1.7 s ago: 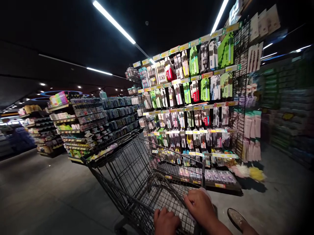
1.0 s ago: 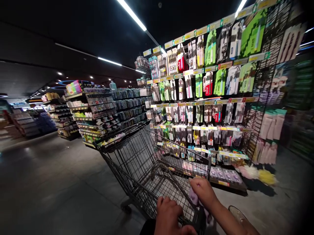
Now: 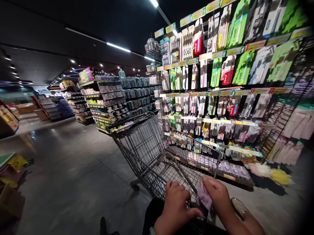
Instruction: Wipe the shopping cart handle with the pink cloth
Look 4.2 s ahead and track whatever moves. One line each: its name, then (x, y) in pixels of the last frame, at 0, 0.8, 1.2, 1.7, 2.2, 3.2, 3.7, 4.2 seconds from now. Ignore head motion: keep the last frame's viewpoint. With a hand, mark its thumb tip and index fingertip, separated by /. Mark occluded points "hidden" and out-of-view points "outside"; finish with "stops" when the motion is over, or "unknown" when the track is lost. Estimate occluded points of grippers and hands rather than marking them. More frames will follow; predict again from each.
metal wire shopping cart: (163, 162) (162, 161) (161, 160) (162, 159) (162, 161) (167, 169) (174, 171) (177, 168)
pink cloth: (205, 196) (207, 190) (206, 186) (207, 179) (215, 176) (221, 190) (228, 197) (213, 227)
left hand: (203, 214)/(187, 204) (207, 220)/(188, 205) (206, 220)/(188, 206) (206, 218)/(188, 205) (204, 226)/(186, 205) outside/(185, 226) outside/(186, 233) (200, 234)/(185, 233)
right hand: (203, 181)/(208, 199) (206, 180)/(209, 191) (206, 182)/(205, 185) (207, 175)/(206, 177) (201, 181)/(206, 189) (216, 186)/(221, 191) (225, 197)/(228, 197) (213, 213)/(217, 218)

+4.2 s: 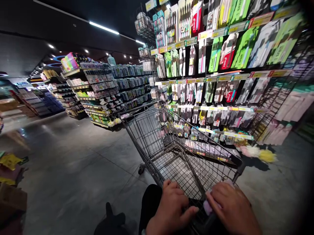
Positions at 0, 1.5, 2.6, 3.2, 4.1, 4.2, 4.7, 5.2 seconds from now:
metal wire shopping cart: (176, 155) (161, 151) (150, 140) (149, 142) (150, 141) (150, 139) (152, 140) (153, 139)
pink cloth: (211, 204) (190, 171) (168, 155) (164, 158) (168, 161) (161, 173) (173, 165) (181, 155)
left hand: (199, 212)/(185, 212) (164, 178)/(159, 190) (156, 163)/(152, 171) (152, 165)/(150, 170) (153, 163)/(152, 168) (153, 165)/(152, 167) (155, 163)/(152, 166) (163, 163)/(153, 172)
right hand: (211, 193)/(214, 196) (190, 162)/(194, 169) (166, 156)/(167, 157) (163, 165)/(160, 164) (170, 165)/(169, 157) (163, 174)/(160, 167) (176, 164)/(175, 159) (183, 154)/(188, 149)

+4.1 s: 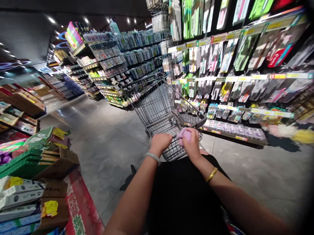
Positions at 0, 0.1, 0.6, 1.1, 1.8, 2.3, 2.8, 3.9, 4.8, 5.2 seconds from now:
pink cloth: (184, 136) (177, 146) (189, 140) (198, 131) (197, 142) (186, 147) (173, 162) (184, 153) (188, 145) (178, 136)
left hand: (169, 137)/(167, 141) (168, 138)/(167, 141) (170, 137)/(167, 140) (179, 138)/(168, 145) (180, 138)/(168, 145) (177, 137)/(168, 144) (178, 137)/(168, 144) (178, 138)/(168, 145) (177, 138)/(167, 145) (175, 139)/(166, 146)
right hand: (185, 139)/(185, 132) (179, 146)/(176, 140) (192, 139)/(191, 134) (200, 130)/(207, 125) (197, 138)/(201, 135) (186, 142)/(189, 139) (173, 152)/(175, 148) (184, 145)/(186, 144) (191, 141)/(191, 137) (176, 136)/(175, 135)

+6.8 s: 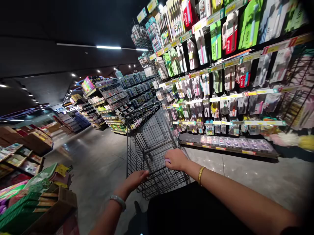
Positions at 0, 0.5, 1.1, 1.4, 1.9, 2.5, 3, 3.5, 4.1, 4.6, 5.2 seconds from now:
metal wire shopping cart: (151, 147) (150, 149) (146, 153) (144, 155) (145, 156) (146, 159) (150, 157) (154, 157) (154, 159) (159, 157) (165, 153)
pink cloth: (168, 161) (160, 172) (161, 165) (159, 168) (157, 173) (154, 181) (153, 184) (157, 188) (161, 171) (158, 179) (152, 185)
left hand: (150, 169)/(149, 178) (159, 166)/(158, 181) (156, 169)/(153, 187) (151, 172)/(150, 189) (148, 177)/(148, 190) (144, 181)/(143, 194) (143, 182)/(140, 193) (142, 180)/(140, 190) (161, 189)/(163, 199) (154, 198)/(156, 205) (141, 202)/(145, 207)
right hand: (166, 162)/(168, 161) (157, 172)/(159, 170) (158, 165)/(160, 165) (156, 169)/(158, 168) (155, 175)/(159, 173) (151, 182)/(156, 180) (150, 185)/(156, 183) (152, 185)/(157, 182) (158, 171)/(163, 170) (155, 179)/(160, 177) (149, 186)/(153, 183)

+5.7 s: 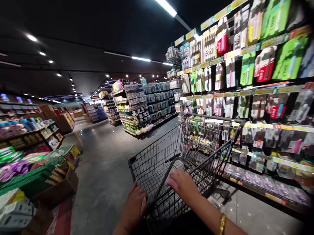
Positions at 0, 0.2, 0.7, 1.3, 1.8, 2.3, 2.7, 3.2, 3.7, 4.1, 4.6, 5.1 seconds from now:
metal wire shopping cart: (182, 166) (182, 167) (181, 164) (182, 161) (178, 159) (178, 161) (177, 162) (177, 162) (179, 162) stops
pink cloth: (173, 183) (166, 188) (170, 184) (174, 173) (161, 170) (147, 182) (163, 172) (170, 168) (175, 165) (169, 171) (181, 163) (183, 169)
left hand: (146, 197)/(148, 203) (150, 195)/(153, 199) (155, 191)/(156, 201) (147, 185)/(147, 194) (137, 179)/(137, 188) (135, 180)/(136, 188) (138, 178)/(138, 185) (155, 170)/(152, 180) (152, 173)/(150, 181) (152, 173)/(151, 181) (151, 174)/(149, 182) (147, 176)/(145, 183)
right hand: (168, 182)/(170, 181) (160, 187)/(162, 185) (166, 186)/(167, 183) (172, 176)/(172, 171) (161, 179)/(158, 172) (149, 189)/(147, 179) (162, 179)/(160, 170) (169, 174)/(167, 165) (174, 171)/(172, 163) (171, 178)/(168, 169) (179, 163)/(180, 161) (184, 173)/(182, 163)

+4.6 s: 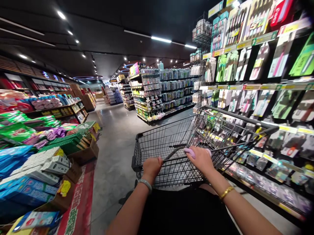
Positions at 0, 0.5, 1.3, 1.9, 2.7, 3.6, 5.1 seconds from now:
metal wire shopping cart: (189, 150) (191, 151) (190, 152) (194, 152) (194, 154) (198, 153) (198, 150)
pink cloth: (190, 153) (192, 158) (204, 157) (205, 159) (198, 160) (199, 161) (208, 168)
left hand: (159, 157)/(157, 163) (155, 157)/(153, 164) (155, 154)/(153, 160) (157, 152)/(153, 160) (166, 149)/(165, 152) (186, 154)/(181, 160) (177, 155)/(176, 158)
right hand: (188, 153)/(190, 151) (192, 163)/(192, 153) (202, 161)/(202, 152) (203, 164)/(203, 155) (194, 164)/(195, 155) (198, 166)/(198, 157) (216, 168)/(205, 160)

